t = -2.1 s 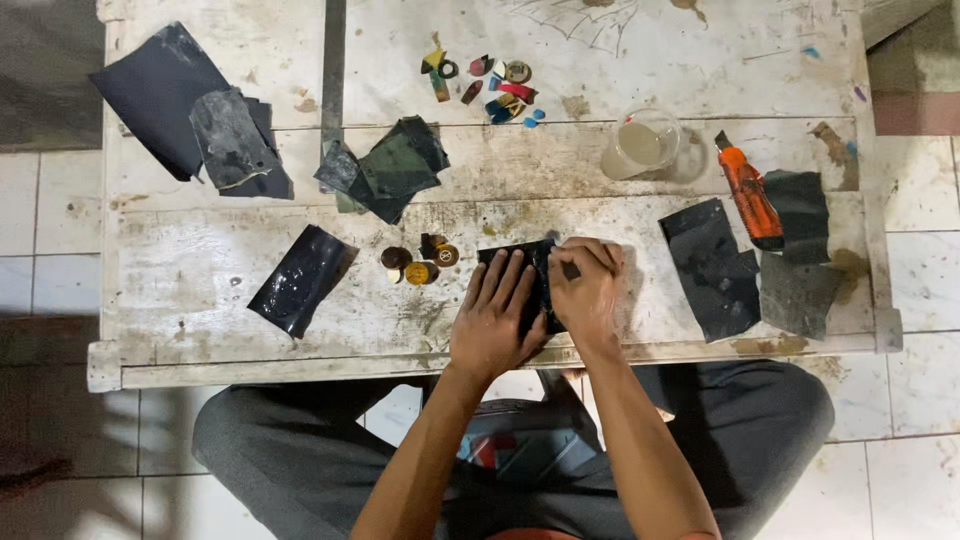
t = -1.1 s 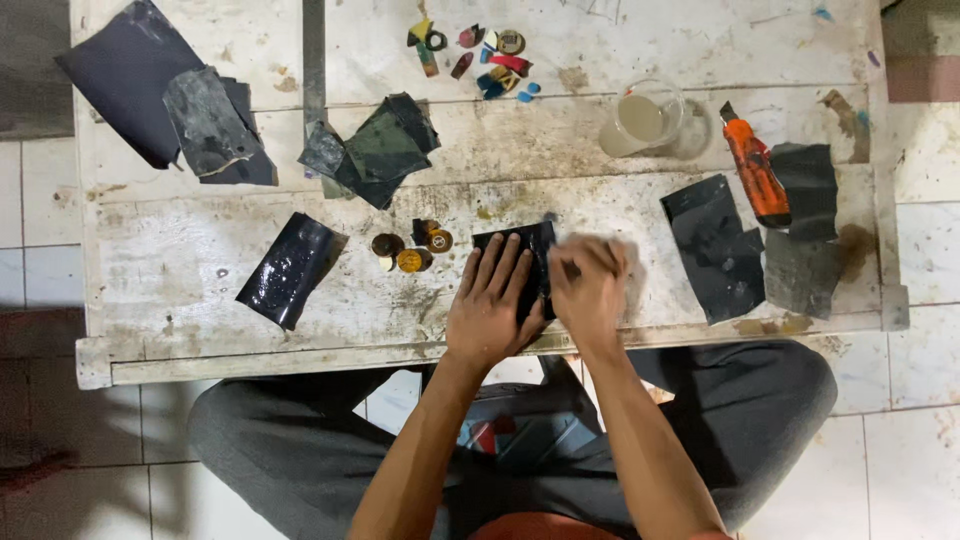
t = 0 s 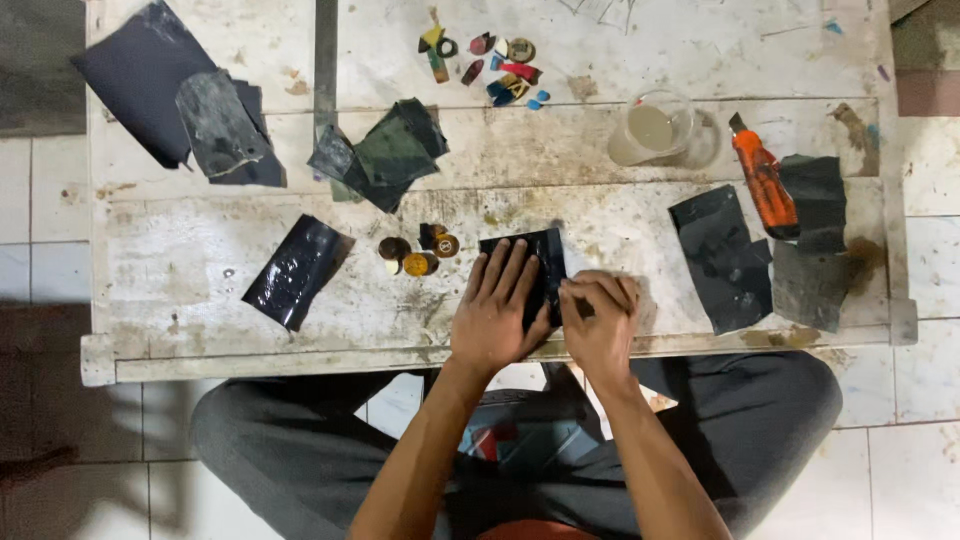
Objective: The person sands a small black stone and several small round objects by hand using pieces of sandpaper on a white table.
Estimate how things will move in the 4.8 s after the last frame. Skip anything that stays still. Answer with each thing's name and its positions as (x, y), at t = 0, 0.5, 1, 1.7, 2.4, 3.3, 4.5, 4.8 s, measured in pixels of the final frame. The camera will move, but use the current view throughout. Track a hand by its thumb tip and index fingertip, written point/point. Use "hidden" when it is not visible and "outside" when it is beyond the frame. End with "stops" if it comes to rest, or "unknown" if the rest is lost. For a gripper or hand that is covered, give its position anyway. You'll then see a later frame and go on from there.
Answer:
small black stone: (567, 285) (567, 278) (564, 269) hidden hidden (572, 283) (583, 269) (569, 261)
right hand: (561, 278)/(563, 276) (561, 273)/(563, 273) (555, 263)/(557, 265) (558, 264)/(562, 272) (559, 260)/(559, 257) (564, 283)/(565, 278) (583, 275)/(582, 258) (567, 262)/(565, 257)

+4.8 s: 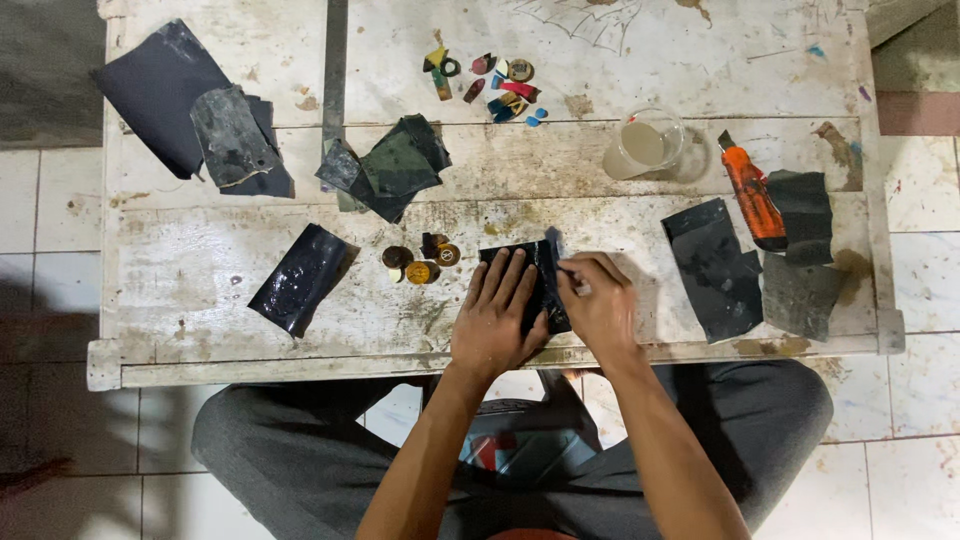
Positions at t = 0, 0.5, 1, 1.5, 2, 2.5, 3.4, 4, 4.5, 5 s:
small black stone: (564, 270) (559, 269) (559, 263) (557, 252) (556, 245) (585, 276) (559, 274) (558, 260) (602, 329) (606, 326)
left hand: (544, 313)/(534, 267) (543, 313)/(533, 267) (544, 311)/(535, 268) (543, 313)/(536, 268) (543, 311)/(535, 266) (544, 313)/(534, 268) (546, 314)/(536, 269) (547, 316)/(532, 265) (550, 300)/(535, 261) (532, 267)/(525, 239)
right hand: (562, 271)/(560, 266) (558, 271)/(553, 265) (560, 265)/(554, 257) (558, 254)/(564, 256) (556, 249)/(564, 252) (584, 284)/(594, 268) (559, 277)/(558, 272) (557, 261)/(556, 266) (607, 336)/(609, 328) (610, 334)/(614, 326)

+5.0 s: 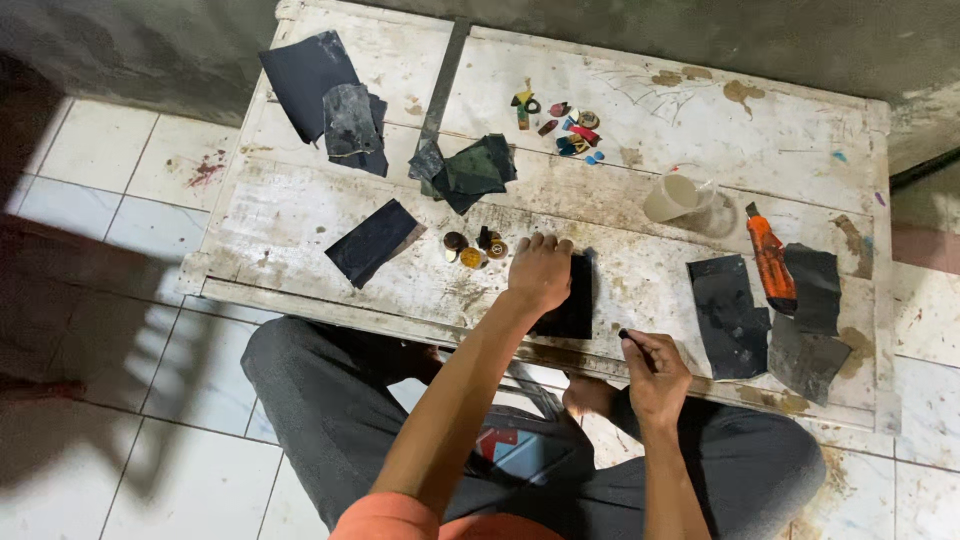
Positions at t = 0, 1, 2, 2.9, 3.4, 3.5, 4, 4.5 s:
wet black sandpaper sheet: (559, 297) (558, 296) (560, 297) (350, 242) (353, 234) (352, 238) (349, 237) (350, 218)
small black stone: (624, 334) (622, 334) (621, 335) (622, 334) (609, 304) stops
left hand: (568, 274)/(566, 251) (577, 275)/(572, 261) (563, 275)/(565, 247) (313, 240)/(297, 216) (399, 259)/(378, 223) (398, 261)/(377, 226) (378, 259)/(373, 249) (281, 226)/(308, 212)
right hand: (627, 342)/(631, 335) (624, 342)/(629, 333) (626, 343)/(631, 333) (625, 342)/(629, 335) (614, 302)/(610, 295) (614, 304)/(613, 292) (612, 314)/(609, 302) (612, 315)/(609, 305)

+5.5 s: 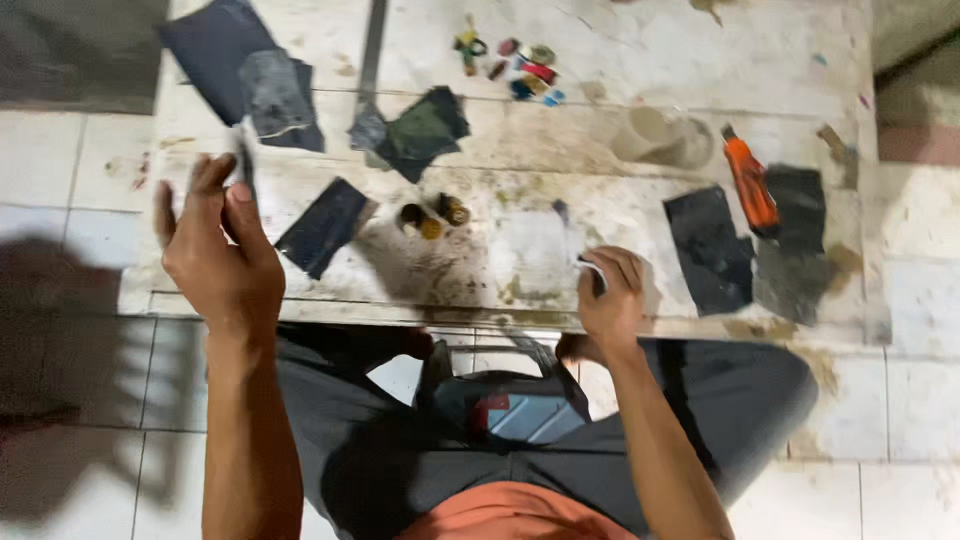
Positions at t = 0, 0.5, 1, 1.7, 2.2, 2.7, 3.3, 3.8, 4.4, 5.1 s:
wet black sandpaper sheet: (245, 168) (300, 230) (301, 232) (306, 239) stops
rectangular black sandpaper with green back: (701, 228) (701, 228) (696, 234) (761, 233) (574, 254) (581, 250) (581, 251) (580, 252) (544, 280) (670, 241)
notched black sandpaper with green back: (720, 278) (720, 278) (717, 276) (724, 267) (541, 310) (505, 277) (501, 279) (503, 281) (508, 281) (726, 233)
left hand: (232, 193)/(234, 168) (371, 243)/(340, 218) (367, 245)/(339, 223) (353, 260)/(334, 236) (522, 337)/(525, 326) (496, 323)/(503, 305) (501, 326)/(504, 307) (503, 326)/(507, 305) (503, 335)/(508, 316) (524, 362)/(536, 347)
right hand: (589, 265)/(582, 258) (666, 265)/(694, 247) (682, 277)/(701, 263) (772, 291)/(774, 281) (608, 288)/(604, 284) (617, 284)/(617, 276) (614, 286)/(614, 279) (610, 285)/(611, 277) (591, 292)/(589, 286) (739, 266)/(717, 264)

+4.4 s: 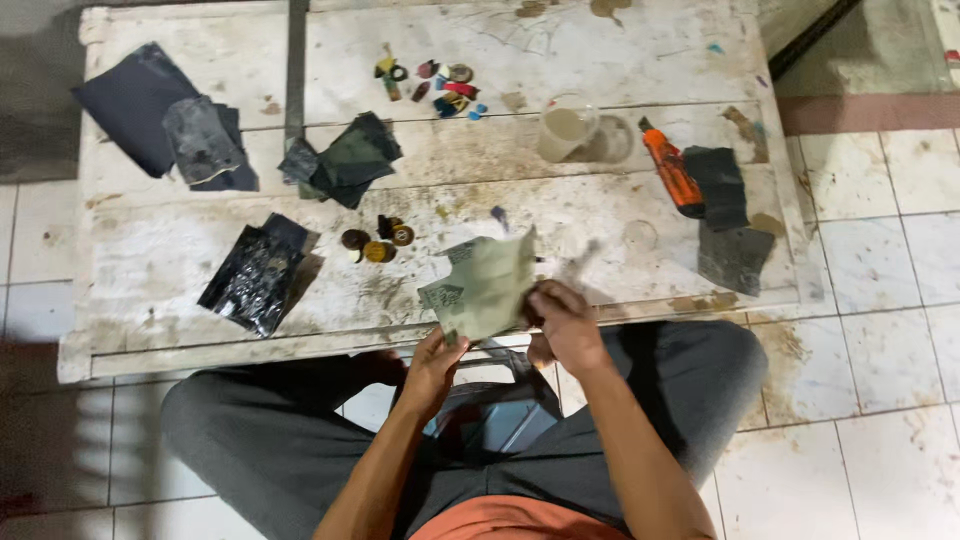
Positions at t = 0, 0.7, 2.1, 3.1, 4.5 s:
rectangular black sandpaper with green back: (492, 282) (599, 226) (580, 242) stops
notched black sandpaper with green back: (458, 288) (645, 210) (630, 248) stops
worn grey sandpaper piece: (734, 256) (734, 256) (550, 308) (485, 382) (442, 256)
left hand: (464, 342)/(467, 323) (485, 365)/(496, 348) (457, 364)/(469, 348) (446, 395)/(449, 377) (477, 317)/(458, 270)
right hand: (538, 286)/(536, 281) (666, 239)/(647, 240) (602, 302)/(611, 296) (560, 428)/(529, 454) (518, 257)/(518, 246)

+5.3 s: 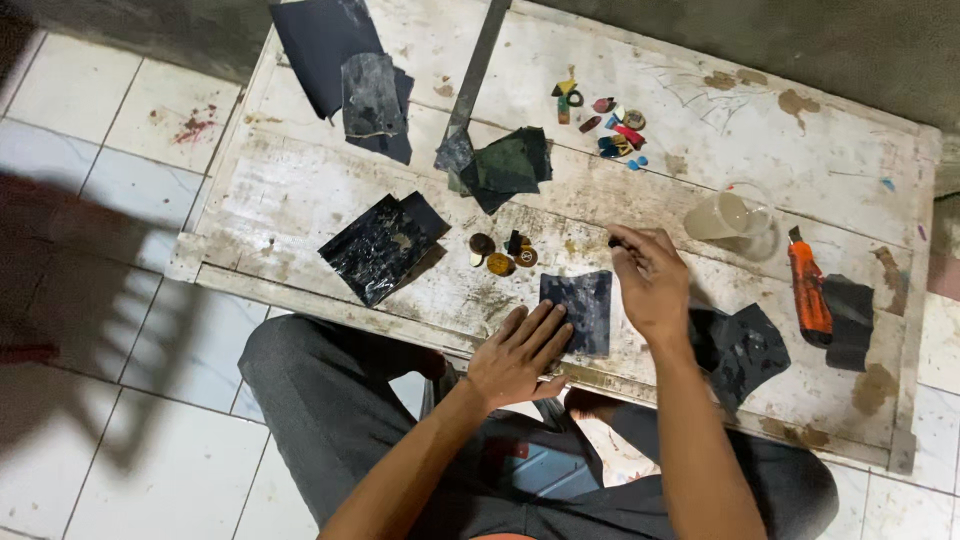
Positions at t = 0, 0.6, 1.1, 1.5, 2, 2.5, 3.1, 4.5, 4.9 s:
worn grey sandpaper piece: (576, 312) (576, 312) (576, 312) (591, 318) (571, 291) stops
bunch of small round brown and amber pieces: (502, 252) (495, 250) (607, 259) (609, 271) (638, 261) (657, 258) stops
small amber round piece: hidden hidden hidden hidden hidden hidden hidden (566, 300) (569, 324)
left hand: (571, 377)/(573, 327) (571, 372)/(565, 338) (576, 374)/(578, 328) (577, 371)/(578, 330) (575, 352)/(563, 309) (573, 353)/(563, 311) (576, 357)/(565, 310) (534, 374)/(557, 320) (536, 371)/(554, 320)
right hand: (621, 250)/(613, 228) (475, 272)/(470, 250) (604, 262)/(598, 251) (580, 272)/(584, 254) (625, 269)/(631, 254) (736, 204)/(751, 194) (772, 201)/(762, 190) (561, 312)/(570, 309) (568, 330)/(572, 325)

